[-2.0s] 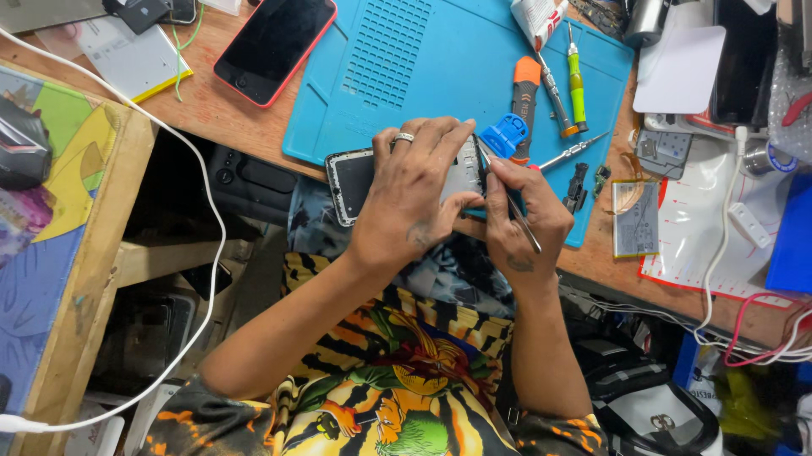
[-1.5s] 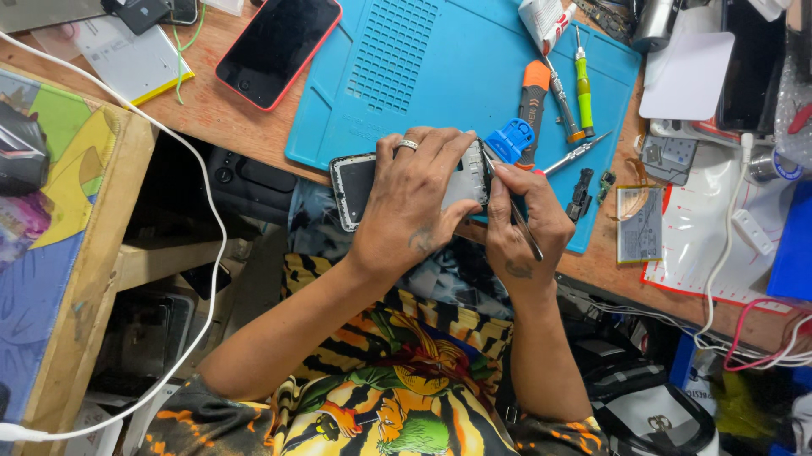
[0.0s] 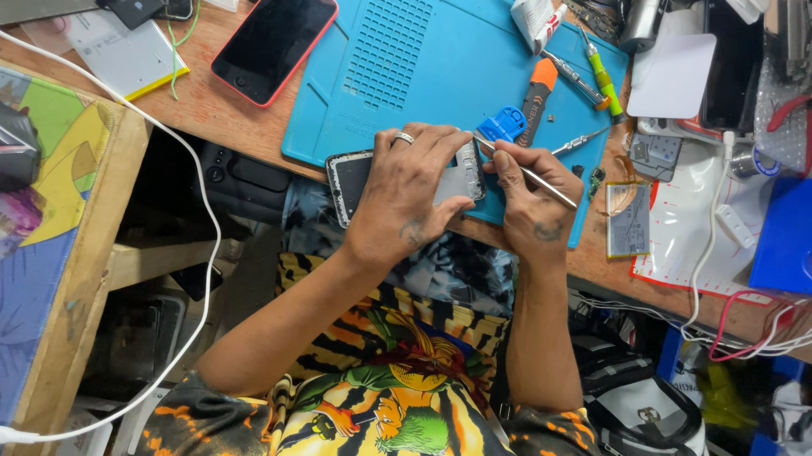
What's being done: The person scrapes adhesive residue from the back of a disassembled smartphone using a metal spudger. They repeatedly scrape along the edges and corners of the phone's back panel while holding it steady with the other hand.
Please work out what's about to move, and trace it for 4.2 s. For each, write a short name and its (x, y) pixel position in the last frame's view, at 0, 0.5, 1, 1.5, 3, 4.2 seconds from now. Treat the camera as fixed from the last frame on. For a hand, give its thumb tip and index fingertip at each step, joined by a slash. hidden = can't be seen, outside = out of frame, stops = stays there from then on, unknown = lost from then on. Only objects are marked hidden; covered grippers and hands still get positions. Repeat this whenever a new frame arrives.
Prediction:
thin metal spudger: (527, 172) (531, 174) (514, 183) (509, 188) (524, 162) (518, 224)
left hand: (471, 207)/(466, 135) (469, 205)/(463, 128) (470, 206)/(461, 128) (469, 204)/(461, 129) (468, 209)/(465, 124) (471, 228)/(471, 148)
right hand: (499, 153)/(497, 145) (511, 155)/(506, 149) (498, 161)/(497, 154) (493, 161)/(496, 154) (497, 151)/(495, 143) (502, 195)/(502, 189)

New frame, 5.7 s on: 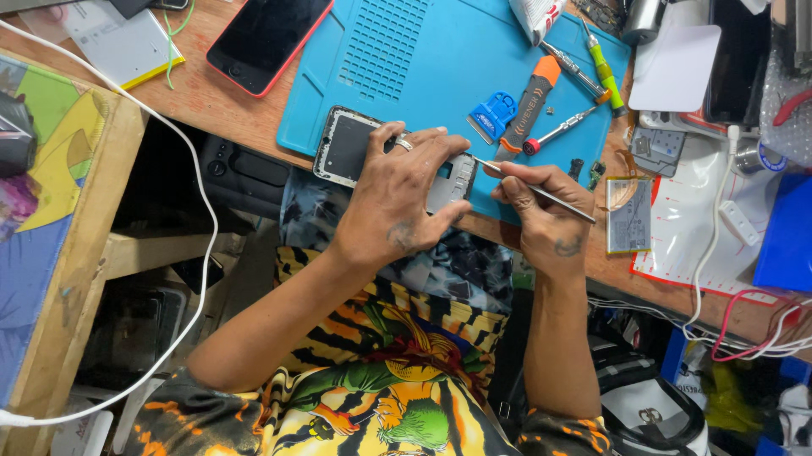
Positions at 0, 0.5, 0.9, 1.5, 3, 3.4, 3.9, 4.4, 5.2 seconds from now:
disassembled smartphone frame: (395, 162) (397, 160) (397, 160) (397, 160) (397, 160) (397, 160) (397, 160) (397, 160) (414, 139)
thin metal spudger: (534, 189) (546, 198) (540, 202) (524, 195) (536, 184) (543, 197) (549, 270) (516, 241) (531, 238)
left hand: (467, 208)/(466, 146) (483, 159)/(480, 146) (471, 143)/(477, 146) (465, 138)/(469, 134) (475, 125)/(474, 126) (465, 161)/(474, 157) (442, 277)/(431, 286) (376, 203)/(351, 193) (457, 181)/(459, 158)
right hand: (508, 178)/(507, 167) (527, 173)/(521, 168) (518, 179)/(515, 174) (500, 176)/(501, 165) (505, 170)/(505, 160) (521, 181)/(517, 176) (549, 273)/(540, 258) (481, 233)/(488, 213) (508, 207)/(513, 201)

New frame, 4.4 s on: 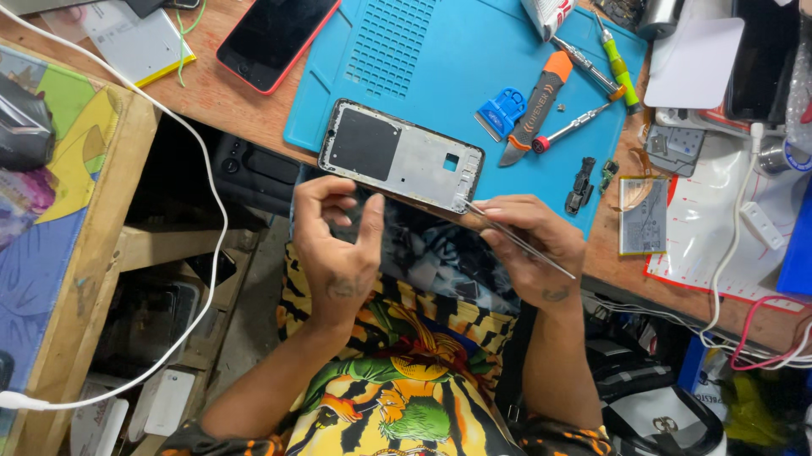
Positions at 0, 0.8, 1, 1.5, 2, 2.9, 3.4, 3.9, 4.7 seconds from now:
disassembled smartphone frame: (401, 156) (417, 137) stops
thin metal spudger: (519, 241) (534, 237) (526, 232) (535, 219) (538, 211) (538, 220) (533, 224) (532, 220) (533, 217)
left hand: (378, 201)/(352, 190) (459, 179)/(461, 156) (467, 188)/(465, 160) (463, 191)/(460, 160) (461, 189)/(462, 157) (464, 196)/(468, 162) stops
right hand: (483, 232)/(491, 212) (512, 207)/(516, 200) (504, 200)/(508, 194) (507, 198)/(507, 190) (509, 199)/(508, 190) (512, 204)/(513, 198) (507, 201)/(508, 195) stops

